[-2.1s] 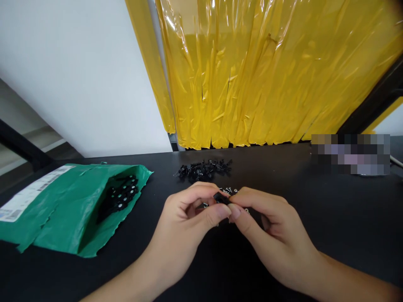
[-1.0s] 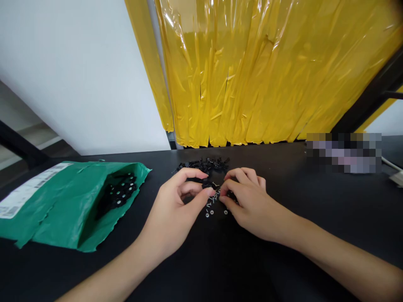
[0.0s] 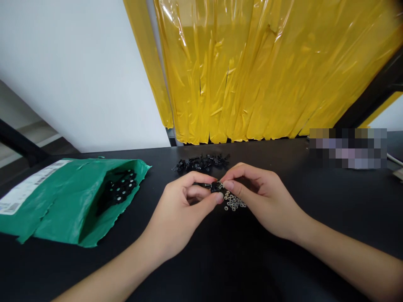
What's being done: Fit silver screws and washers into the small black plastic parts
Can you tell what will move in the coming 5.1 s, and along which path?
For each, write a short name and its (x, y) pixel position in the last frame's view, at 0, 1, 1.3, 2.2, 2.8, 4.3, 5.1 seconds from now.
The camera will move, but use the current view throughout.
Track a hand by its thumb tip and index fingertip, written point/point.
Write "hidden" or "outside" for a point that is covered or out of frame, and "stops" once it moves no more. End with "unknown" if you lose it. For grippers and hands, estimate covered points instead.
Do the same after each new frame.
small black plastic part: (215, 186) (218, 190) (218, 192) (219, 190) (216, 190) (219, 200) (204, 184)
left hand: (224, 193)/(216, 186) (222, 196)/(223, 185) (225, 200)/(226, 192) (222, 197)/(226, 186) (215, 196)/(223, 188) (221, 194)/(218, 197) (209, 182)/(208, 193)
right hand: (222, 183)/(221, 188) (223, 187)/(220, 189) (221, 191)/(219, 190) (221, 202)/(225, 191) (221, 198)/(217, 189) (229, 205)/(220, 207) (225, 190)/(218, 188)

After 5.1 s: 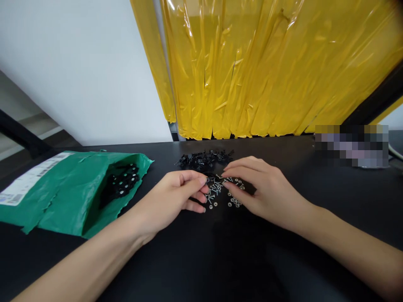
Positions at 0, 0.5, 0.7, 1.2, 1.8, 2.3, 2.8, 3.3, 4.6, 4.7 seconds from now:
small black plastic part: (207, 180) (212, 182) (213, 183) (216, 188) (219, 196) (223, 202) (224, 205) (227, 209) (232, 205) (233, 203)
left hand: (213, 178)/(212, 189) (212, 181)/(214, 183) (212, 181)/(214, 182) (220, 187)/(222, 189) (222, 191)/(225, 197) (225, 199)/(229, 203) (229, 206)/(231, 207) (231, 211)/(231, 208) (234, 204)/(234, 214) (236, 200)/(236, 213)
right hand: (229, 186)/(222, 184) (223, 189)/(219, 193) (225, 185)/(221, 191) (220, 188)/(218, 191) (229, 194)/(217, 192) (232, 202)/(225, 202) (234, 206)/(229, 207) (234, 211)/(229, 210) (233, 212)/(228, 202) (234, 205)/(227, 197)

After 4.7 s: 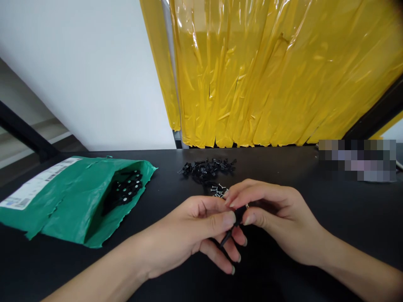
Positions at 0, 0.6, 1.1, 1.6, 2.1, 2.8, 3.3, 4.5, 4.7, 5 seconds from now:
small black plastic part: (238, 216) (235, 211) (233, 207) (236, 212) (238, 221) (237, 223) (240, 223) stops
left hand: (241, 212)/(240, 226) (243, 227)/(232, 211) (238, 217)/(232, 208) (236, 208)/(233, 206) (240, 216)/(236, 214) (240, 211)/(237, 212) (243, 215)/(238, 214) (241, 213)/(239, 229) (247, 220)/(240, 230) (242, 214)/(244, 219)
right hand: (239, 218)/(233, 210) (235, 213)/(224, 201) (234, 214)/(232, 202) (236, 214)/(233, 207) (239, 221)/(238, 217) (237, 217)/(237, 216) (241, 217)/(240, 216) (242, 220)/(241, 217) (244, 219)/(243, 219) (244, 218)/(243, 214)

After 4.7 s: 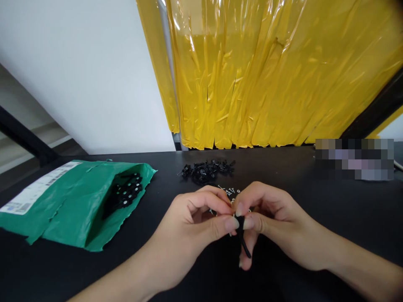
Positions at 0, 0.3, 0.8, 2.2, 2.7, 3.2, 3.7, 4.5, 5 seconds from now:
small black plastic part: (241, 226) (240, 223) (238, 225) (235, 218) (238, 223) (237, 216) (238, 222) (240, 221) (238, 224)
left hand: (245, 221)/(239, 231) (241, 215)/(243, 221) (234, 210)/(234, 231) (238, 208)/(235, 220) (241, 216)/(234, 230) (238, 209)/(237, 220) (238, 209)/(236, 228) (241, 211)/(238, 223) (236, 211)/(237, 229)
right hand: (242, 220)/(242, 220) (242, 219)/(241, 215) (240, 221)/(240, 216) (237, 213)/(236, 209) (239, 219)/(242, 217) (238, 215)/(234, 206) (240, 216)/(239, 213) (242, 218)/(242, 215) (239, 219)/(239, 214)

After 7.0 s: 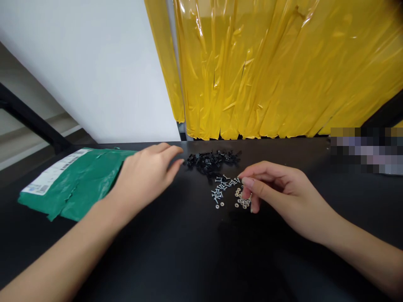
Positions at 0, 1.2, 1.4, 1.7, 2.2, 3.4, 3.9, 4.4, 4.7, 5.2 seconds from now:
small black plastic part: (241, 181) (244, 177) (224, 176) (211, 169) (213, 178) (232, 196) (229, 194) (224, 192) (224, 191) (229, 186)
silver washer: hidden hidden hidden hidden (240, 200) (237, 194) (239, 190) hidden hidden hidden
left hand: (177, 160)/(176, 154) (221, 179)/(220, 160) (232, 181)/(233, 187) (221, 174)/(220, 183) (224, 185)/(228, 184) (233, 203)/(240, 199) (232, 199)/(241, 194) (225, 195)/(228, 191) (225, 195)/(230, 191) (232, 194)/(238, 177)
right hand: (240, 180)/(238, 183) (243, 183)/(239, 179) (238, 194)/(238, 191) (242, 208)/(240, 207) (243, 199)/(244, 204) (233, 205)/(232, 200) (235, 204)/(233, 193) (235, 201)/(237, 206) (234, 200)/(236, 205) (241, 189)/(243, 200)

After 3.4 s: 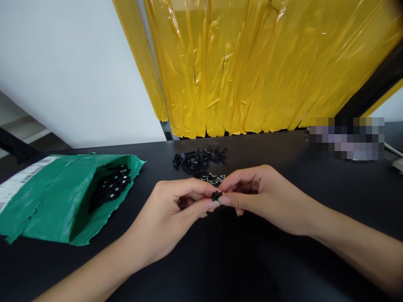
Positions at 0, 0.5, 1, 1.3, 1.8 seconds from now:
small black plastic part: (216, 196) (212, 194) (207, 192) (207, 192) (212, 186)
left hand: (217, 203)/(224, 199) (216, 199)/(225, 193) (209, 196)/(211, 191) (208, 196)/(212, 191) (215, 195)/(220, 176)
right hand: (216, 206)/(216, 200) (218, 204)/(217, 193) (218, 201)/(221, 206) (217, 200)/(220, 205) (224, 188)/(227, 199)

